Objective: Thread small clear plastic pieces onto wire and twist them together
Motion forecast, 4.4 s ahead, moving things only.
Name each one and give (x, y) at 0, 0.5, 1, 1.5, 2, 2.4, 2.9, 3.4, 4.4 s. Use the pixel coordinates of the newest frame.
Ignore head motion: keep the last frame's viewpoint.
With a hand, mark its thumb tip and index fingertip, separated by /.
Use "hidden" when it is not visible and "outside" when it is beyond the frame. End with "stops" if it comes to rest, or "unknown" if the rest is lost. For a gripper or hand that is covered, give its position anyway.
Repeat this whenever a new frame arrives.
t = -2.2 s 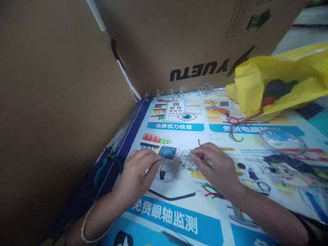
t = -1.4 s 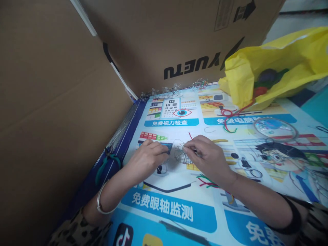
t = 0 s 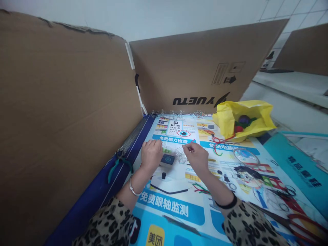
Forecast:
silver wire craft piece with clear plastic bits: (174, 149) (175, 152) (180, 153) (181, 152) (180, 152) (178, 156) (178, 158) stops
left hand: (159, 145)/(160, 147) (168, 149)/(168, 152) (169, 154)/(170, 154) stops
right hand: (185, 146)/(186, 149) (180, 151)/(179, 154) (186, 152)/(186, 155) (190, 151)/(190, 153) (190, 151)/(190, 153) (187, 153)/(186, 156) (187, 154)/(186, 156) (186, 155)/(185, 157) (184, 156)/(184, 159)

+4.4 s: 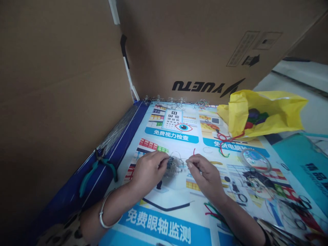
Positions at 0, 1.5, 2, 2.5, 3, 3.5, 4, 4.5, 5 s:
silver wire craft piece with clear plastic bits: (176, 165) (174, 159) (176, 159) (176, 159) (177, 157) (176, 159) (171, 158) (174, 160) (174, 160)
left hand: (166, 161)/(169, 160) (168, 165)/(168, 163) (169, 170)/(173, 166) (171, 171)/(174, 166) (173, 176)/(177, 165) (174, 168)/(172, 163) (169, 162)/(165, 158) (173, 166)/(169, 162) (172, 169)/(172, 164)
right hand: (189, 163)/(188, 167) (177, 167)/(173, 167) (177, 168)/(174, 168) (178, 168)/(175, 168) (180, 167)/(175, 167) (180, 169)/(175, 169) (181, 165)/(178, 163) (179, 169)/(176, 170) (179, 168)/(175, 159)

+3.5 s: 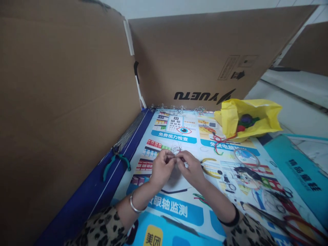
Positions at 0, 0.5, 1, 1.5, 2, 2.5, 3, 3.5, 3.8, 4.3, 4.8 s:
left hand: (175, 159)/(173, 156) (170, 154)/(167, 152) (174, 158)/(171, 155) (173, 160)/(173, 157) (173, 160)/(177, 157) (167, 163)/(172, 160) (168, 159)/(170, 157) (168, 156)/(170, 155) (167, 154)/(169, 156) (169, 156)/(171, 159) (169, 157)/(173, 159)

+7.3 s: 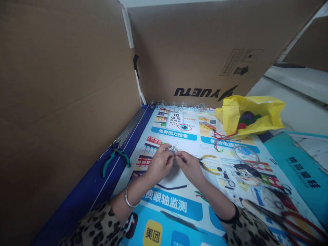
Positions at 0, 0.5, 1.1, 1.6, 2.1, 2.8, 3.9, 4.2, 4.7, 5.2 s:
silver wire craft piece with clear plastic bits: (174, 151) (174, 150) (173, 150) (173, 151) (173, 152) (174, 152) (172, 163) stops

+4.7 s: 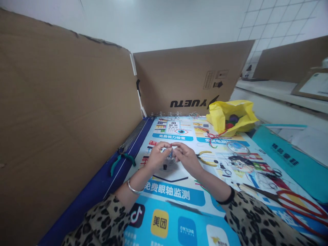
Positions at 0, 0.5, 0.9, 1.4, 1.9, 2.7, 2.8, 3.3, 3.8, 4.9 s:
silver wire craft piece with clear plastic bits: (172, 153) (173, 156) (174, 156) (174, 157) stops
right hand: (174, 150)/(171, 146) (175, 150)/(171, 150) (174, 151)/(177, 156) (176, 151)/(178, 154) (175, 151)/(177, 153) (176, 150)/(174, 149) (176, 151)/(173, 150) (175, 155)/(174, 156) (177, 150)/(173, 148) (178, 150)/(176, 152)

